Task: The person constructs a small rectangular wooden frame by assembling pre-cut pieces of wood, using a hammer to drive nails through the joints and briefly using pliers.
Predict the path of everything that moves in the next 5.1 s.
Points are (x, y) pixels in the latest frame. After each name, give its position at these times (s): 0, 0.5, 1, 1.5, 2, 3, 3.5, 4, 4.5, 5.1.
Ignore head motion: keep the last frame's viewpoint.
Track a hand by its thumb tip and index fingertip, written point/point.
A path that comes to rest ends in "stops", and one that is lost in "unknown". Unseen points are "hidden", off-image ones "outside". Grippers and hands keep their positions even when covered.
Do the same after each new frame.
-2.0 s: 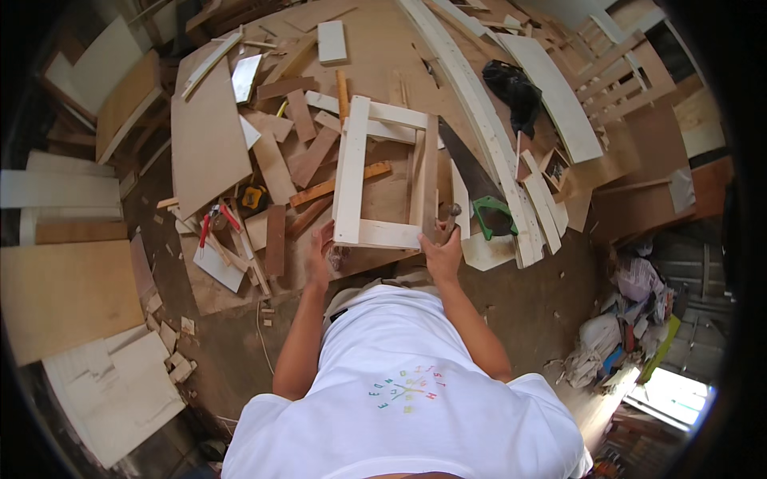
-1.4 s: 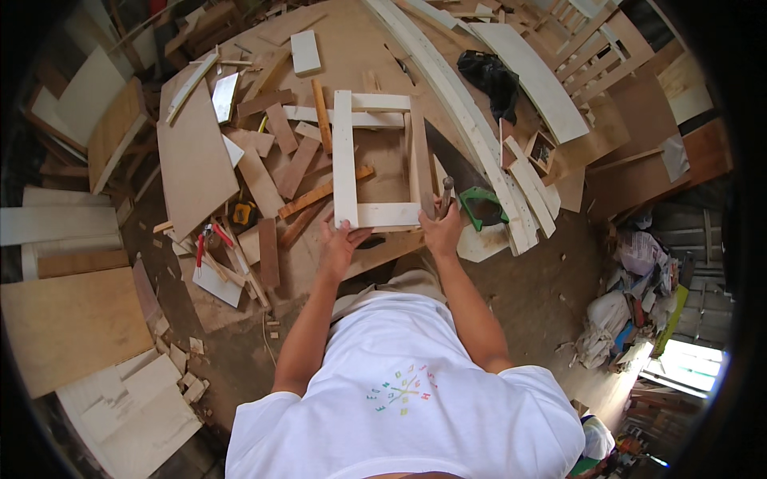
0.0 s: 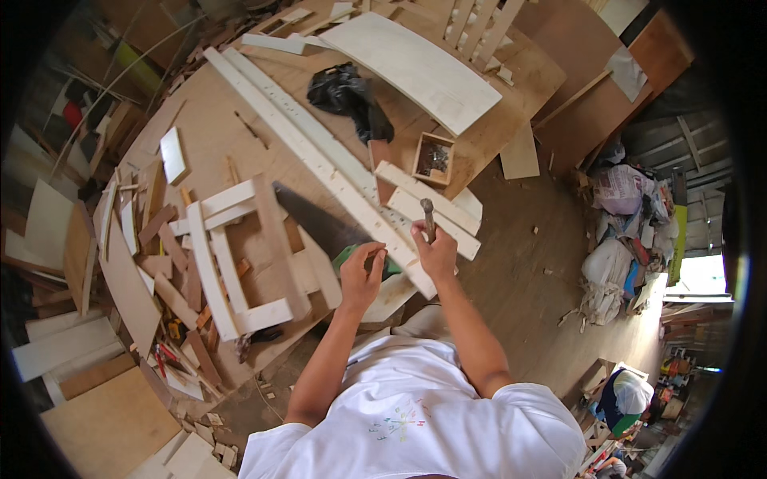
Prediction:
wooden-handled hammer: (429, 222) (456, 157) (431, 156) (445, 154) (456, 152) (430, 157) (446, 152) (436, 164) (435, 162) (426, 159)
left hand: (382, 253)/(381, 246) (430, 183)/(432, 175) (428, 182)/(428, 173) (429, 181)/(428, 172) (432, 181)/(431, 173) (430, 188)/(428, 175) (430, 187)/(423, 175) (431, 186)/(420, 175) stops
right hand: (414, 227)/(417, 225) (448, 168)/(453, 167) (439, 166)/(442, 158) (440, 163)/(439, 159) (446, 162)/(446, 164) (435, 166)/(440, 166) (440, 161)/(444, 161) (433, 173)/(439, 168) (438, 167)/(441, 162) (431, 172)/(435, 165)

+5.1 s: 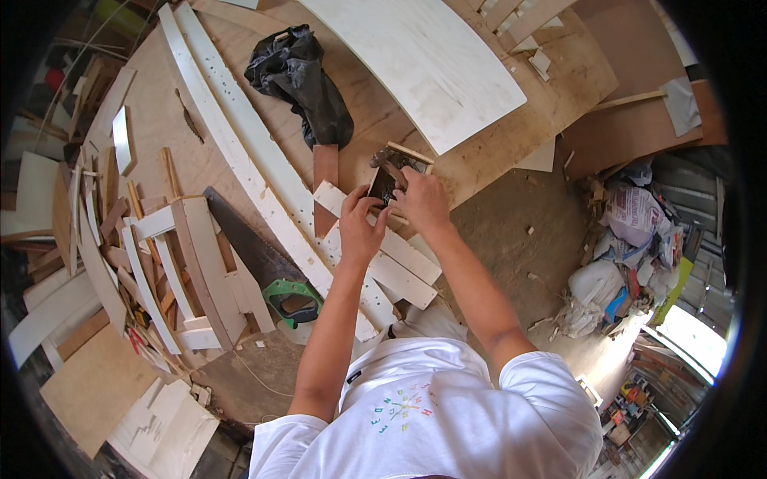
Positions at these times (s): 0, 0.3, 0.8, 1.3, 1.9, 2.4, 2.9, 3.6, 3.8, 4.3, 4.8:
wooden-handled hammer: (394, 172) (403, 167) (429, 164) (408, 190) (403, 190) (392, 188) (391, 181) (424, 202) (387, 240) (254, 318) (216, 338)
small metal nail: hidden hidden hidden hidden hidden hidden hidden (395, 218) (369, 263) (231, 342) (182, 338)
left hand: (387, 209)/(377, 201) (387, 210)/(379, 201) (388, 206)/(379, 202) (377, 193)/(371, 193) (372, 199)/(371, 193) (372, 199)/(371, 193) (373, 200)/(372, 191) (388, 223)/(388, 215) (363, 266)/(368, 263) (235, 341)/(230, 339) (187, 341)/(183, 340)
right hand: (397, 192)/(405, 183) (399, 184)/(408, 179) (406, 181)/(417, 181) (399, 203)/(409, 185) (404, 204)/(411, 192) (398, 207)/(405, 197) (397, 199)/(400, 191) (399, 226)/(414, 225) (367, 275)/(384, 265) (254, 341)/(264, 336) (213, 351)/(222, 348)

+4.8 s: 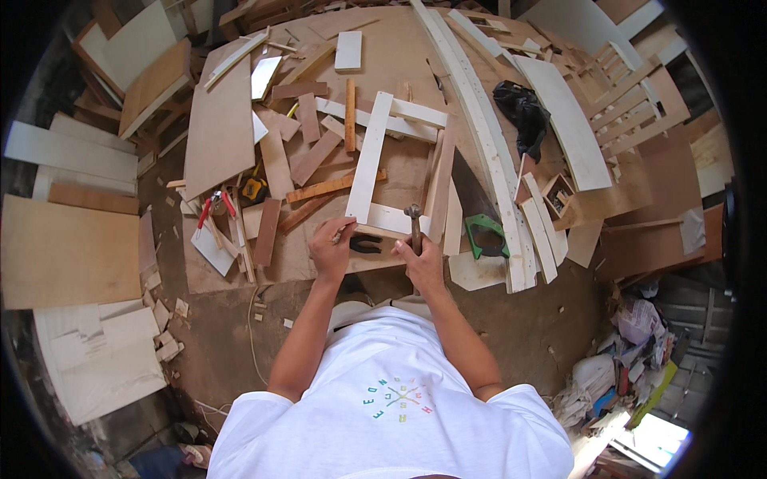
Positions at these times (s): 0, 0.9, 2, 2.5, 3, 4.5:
wooden-handled hammer: (416, 230) (384, 235) (373, 231) (371, 233) (371, 232) (460, 129)
left hand: (352, 226)/(351, 220) (362, 219)/(361, 215) (362, 222)/(351, 219) (360, 226)/(353, 223) (361, 224)/(353, 222) (379, 221)/(376, 222)
right hand: (399, 243)/(402, 248) (381, 245)/(386, 229) (374, 246)/(378, 220) (374, 247)/(377, 220) (373, 247)/(376, 223) (441, 138)/(461, 135)

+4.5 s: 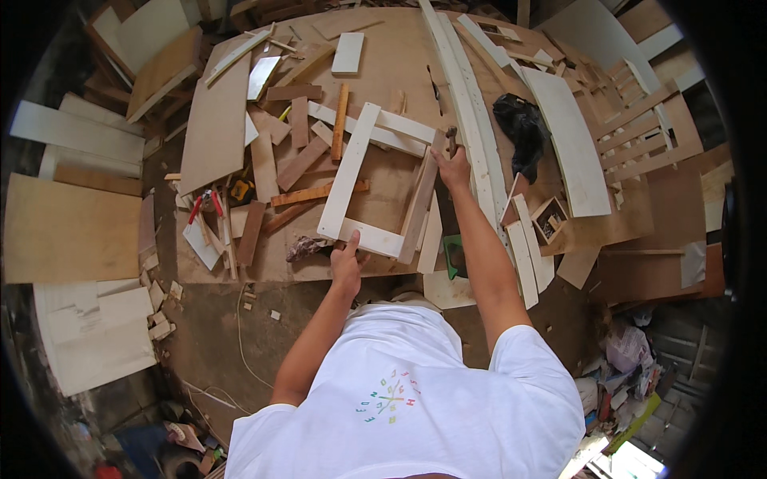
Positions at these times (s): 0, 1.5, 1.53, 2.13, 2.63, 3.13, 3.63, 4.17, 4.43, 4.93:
rectangular wooden frame: (381, 182) (332, 344) (334, 348) (348, 314) (359, 315) (380, 312) (379, 308) (380, 306) (392, 307) (396, 317)
wooden-handled hammer: (452, 144) (429, 329) (428, 332) (421, 308) (434, 312) (456, 318) (454, 314) (453, 313) (465, 317) (458, 341)
left hand: (357, 233)/(356, 233) (263, 322)/(275, 328) (267, 324)/(278, 330) (298, 277)/(287, 285) (313, 286)/(302, 295) (333, 274)/(318, 284) (330, 272)/(317, 278) (331, 286)/(327, 289) (342, 286)/(337, 288) (348, 283)/(341, 282)
right hand: (431, 152)/(453, 150) (411, 334)/(426, 328) (411, 338)/(426, 332) (405, 313)/(419, 313) (420, 314)/(433, 314) (438, 317)/(447, 326) (437, 312)/(444, 321) (436, 311)/(447, 322) (446, 317)/(453, 327) (442, 335)/(447, 345)

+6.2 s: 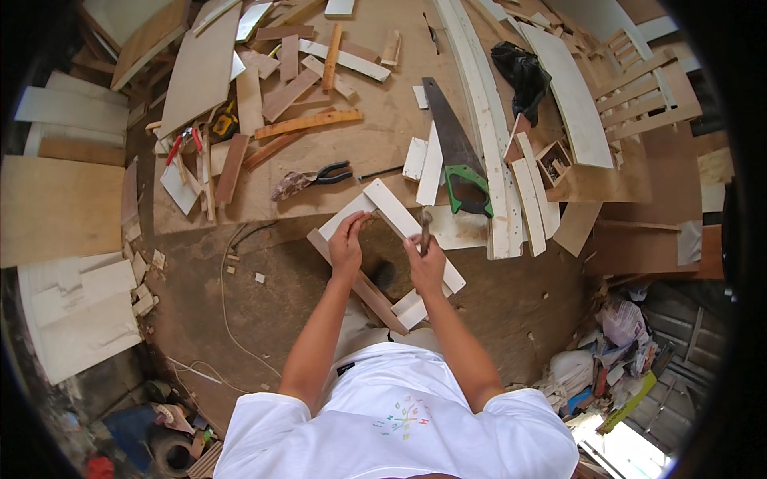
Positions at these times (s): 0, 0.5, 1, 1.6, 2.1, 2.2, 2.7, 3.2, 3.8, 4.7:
wooden-handled hammer: (425, 234) (410, 200) (409, 201) (387, 196) (380, 199) (382, 199) (405, 203) (388, 192) (404, 193) (397, 193)
small metal nail: (370, 214) (375, 191) stops
left hand: (357, 220)/(364, 214) (371, 196)/(373, 186) (370, 196)/(370, 190) (373, 195)/(366, 196) (371, 197)/(365, 194) (371, 199)/(364, 195) (373, 199)/(361, 184) (374, 203)/(368, 191) stops
right hand: (409, 242)/(415, 243) (400, 206)/(407, 209) (400, 206)/(406, 210) (394, 208)/(391, 186) (389, 212)/(387, 191) (389, 211)/(386, 190) (403, 214)/(405, 198) (396, 211)/(392, 182) (399, 212)/(398, 184) (400, 209)/(400, 179)

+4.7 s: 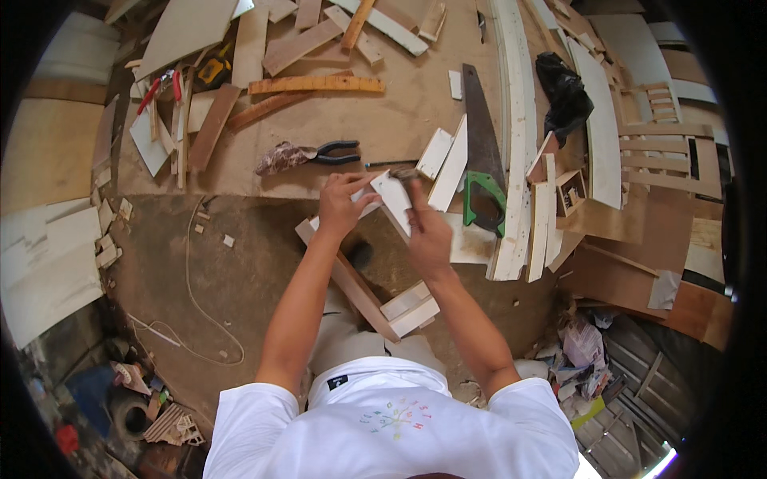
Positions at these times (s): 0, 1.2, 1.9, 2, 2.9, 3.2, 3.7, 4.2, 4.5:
wooden-handled hammer: (411, 192) (396, 193) (434, 203) (432, 202) (398, 197) stops
right hand: (410, 209)/(419, 177) (406, 211)/(407, 179) (424, 219)/(429, 201) (428, 221)/(425, 213) (405, 223)/(414, 230) (402, 222)/(410, 226) (405, 219)/(411, 226) stops

